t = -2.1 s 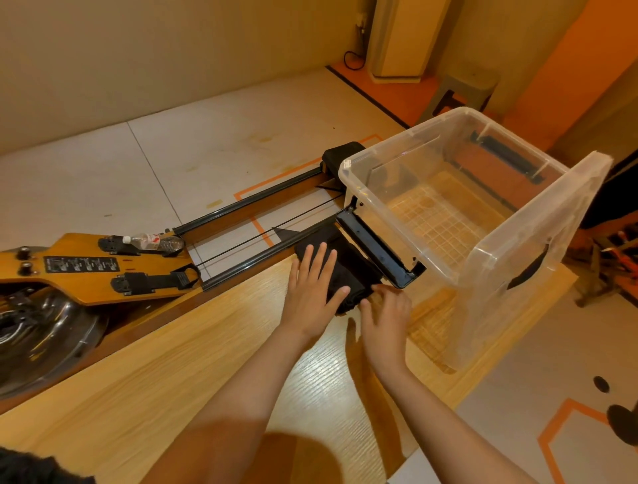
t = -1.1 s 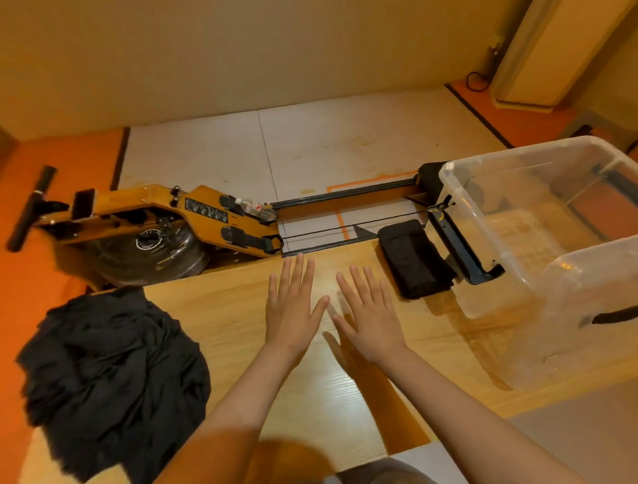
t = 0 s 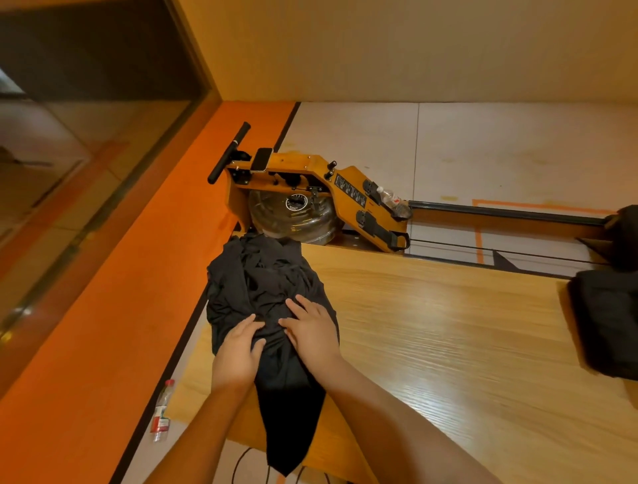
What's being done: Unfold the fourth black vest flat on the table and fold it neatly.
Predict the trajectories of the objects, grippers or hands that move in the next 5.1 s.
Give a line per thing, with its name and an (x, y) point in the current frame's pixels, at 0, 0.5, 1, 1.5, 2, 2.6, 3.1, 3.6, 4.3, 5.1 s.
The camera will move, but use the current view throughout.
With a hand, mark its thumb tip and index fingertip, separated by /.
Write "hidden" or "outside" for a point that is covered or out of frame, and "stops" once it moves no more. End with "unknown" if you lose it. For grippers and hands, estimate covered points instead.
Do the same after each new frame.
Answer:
black sleeveless vest: (274, 294) (271, 303) (385, 288) (491, 360) (477, 356) (467, 334) (476, 351) (478, 351) (513, 314) (558, 310)
left hand: (263, 335)/(262, 320) (268, 309)/(267, 313) (381, 189)/(382, 197) (455, 225)/(450, 226) (389, 348)/(365, 321) (364, 349)/(366, 351) (373, 376)/(373, 357) (357, 358)/(359, 346) (365, 164)/(378, 160) (604, 23)/(617, 27)
right hand: (285, 353)/(280, 339) (289, 312)/(286, 295) (440, 180)/(428, 179) (521, 226)/(516, 202) (441, 395)/(441, 348) (516, 362)/(495, 342) (440, 330)/(435, 312) (428, 298)/(427, 299) (571, 154)/(574, 151) outside

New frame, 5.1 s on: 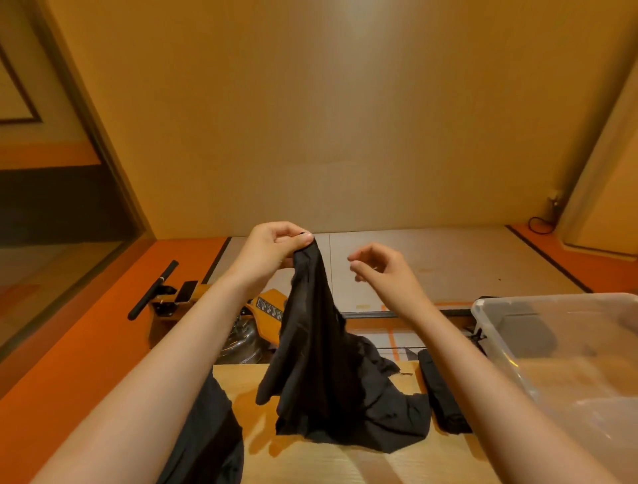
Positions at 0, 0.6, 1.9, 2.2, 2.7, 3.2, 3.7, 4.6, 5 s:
black sleeveless vest: (329, 369) (367, 336) (367, 329) (358, 332) (351, 337) (358, 333) (372, 308) (365, 227) (388, 244)
left hand: (308, 236)/(313, 238) (359, 220)/(374, 198) (288, 221)/(290, 224) (275, 225)/(276, 232) (282, 248)/(283, 241) (286, 241)/(289, 241) (284, 185)/(284, 184) (250, 6)/(247, 8) outside/(238, 21)
right hand: (354, 262)/(349, 262) (357, 306)/(381, 281) (431, 266)/(430, 278) (414, 273)/(418, 281) (415, 296)/(405, 275) (424, 262)/(421, 263) (431, 181)/(432, 184) outside outside

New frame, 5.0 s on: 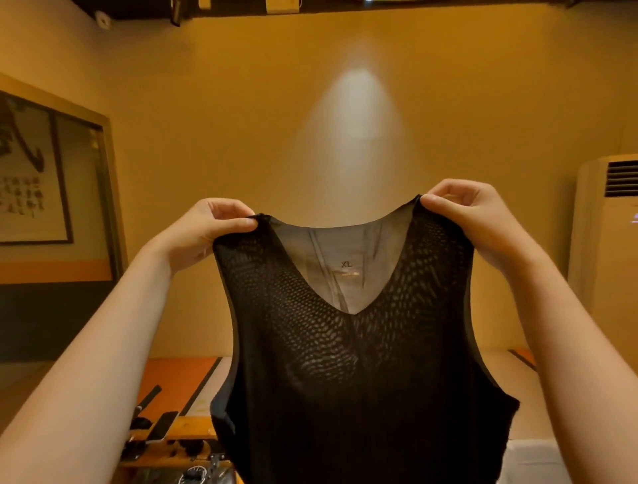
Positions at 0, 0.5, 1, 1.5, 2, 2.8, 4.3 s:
black sleeveless vest: (359, 384) outside outside outside outside outside outside
left hand: (258, 230)/(258, 228) (285, 366)/(282, 370) (286, 444)/(285, 444) (280, 450)/(281, 448) outside outside outside
right hand: (420, 197)/(418, 209) (376, 356)/(382, 368) (378, 434)/(384, 451) (379, 436)/(384, 451) outside outside outside

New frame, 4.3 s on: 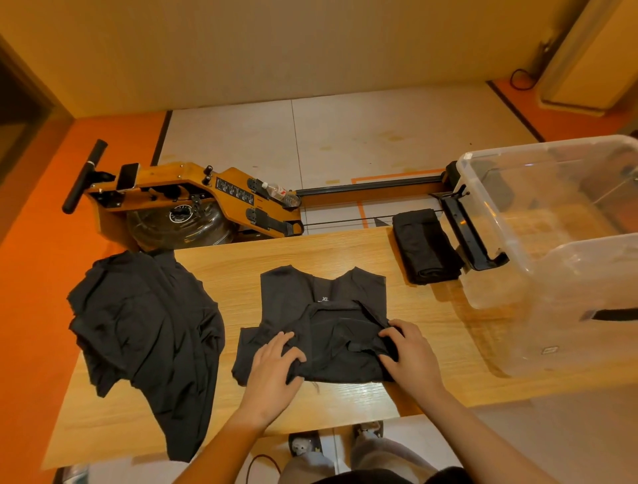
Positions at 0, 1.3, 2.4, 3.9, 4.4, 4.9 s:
black sleeveless vest: (324, 334) (327, 336) (329, 334) (324, 326) (314, 240) (301, 78)
left hand: (302, 372)/(306, 358) (255, 333)/(266, 331) (240, 333)/(241, 331) (215, 301)/(206, 301) (178, 182)/(179, 181) outside
right hand: (379, 357)/(381, 337) (414, 334)/(413, 338) (426, 336)/(429, 337) (431, 287)/(431, 284) (440, 148)/(431, 143) outside

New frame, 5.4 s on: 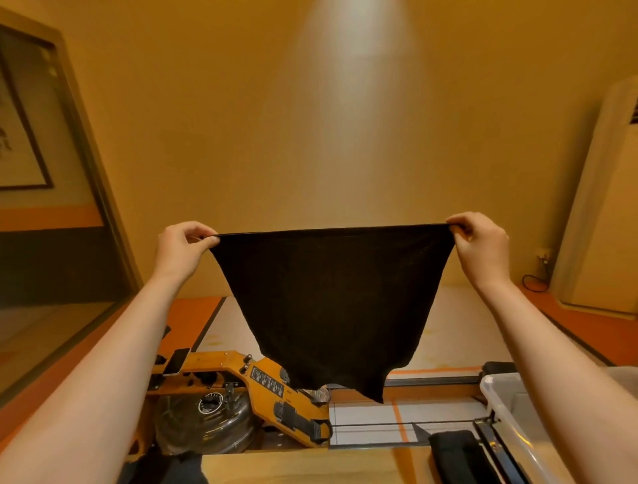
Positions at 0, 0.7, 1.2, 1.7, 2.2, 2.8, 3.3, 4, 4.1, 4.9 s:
black sleeveless vest: (334, 304) (329, 481) outside outside outside outside (320, 352) outside outside outside
left hand: (216, 236)/(218, 235) (175, 482)/(178, 481) outside outside outside (218, 429)/(221, 426) (181, 266)/(184, 256) outside outside outside
right hand: (456, 228)/(447, 221) (490, 474)/(478, 460) outside outside outside (472, 421)/(463, 412) (473, 257)/(474, 248) outside outside unknown

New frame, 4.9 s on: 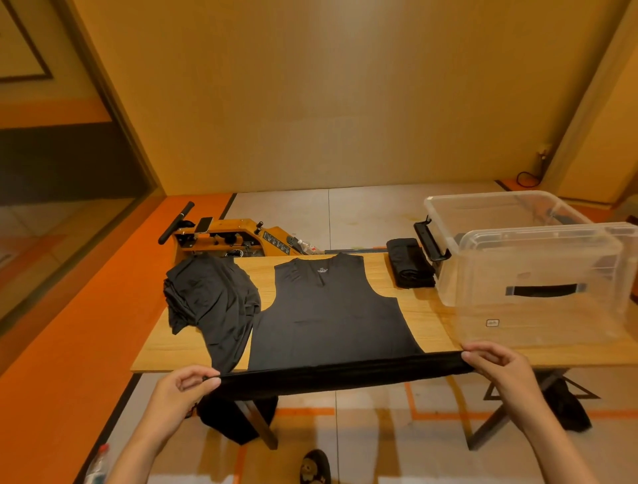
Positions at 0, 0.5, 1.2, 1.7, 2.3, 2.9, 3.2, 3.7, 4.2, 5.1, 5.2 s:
black sleeveless vest: (329, 329) (328, 318) (322, 322) (326, 312) (326, 312) (337, 330) (336, 326) (328, 287) (316, 271) (344, 312) (356, 320)
left hand: (220, 382)/(221, 379) (233, 308)/(237, 305) (262, 264)/(262, 263) (293, 279)/(285, 262) (313, 352)/(301, 336) (260, 395)/(278, 358) (259, 372)/(274, 345) (244, 256)/(247, 255) (206, 211)/(210, 207) (335, 226)/(332, 227) (348, 233)/(347, 232)
right hand: (474, 364)/(460, 345) (422, 281)/(422, 275) (371, 244)/(368, 244) (337, 269)/(338, 260) (362, 339)/(376, 323) (423, 399)/(402, 359) (418, 366)/(405, 347) (417, 252)/(413, 249) (405, 203)/(401, 208) (409, 310)/(404, 319) (420, 320)/(414, 327)

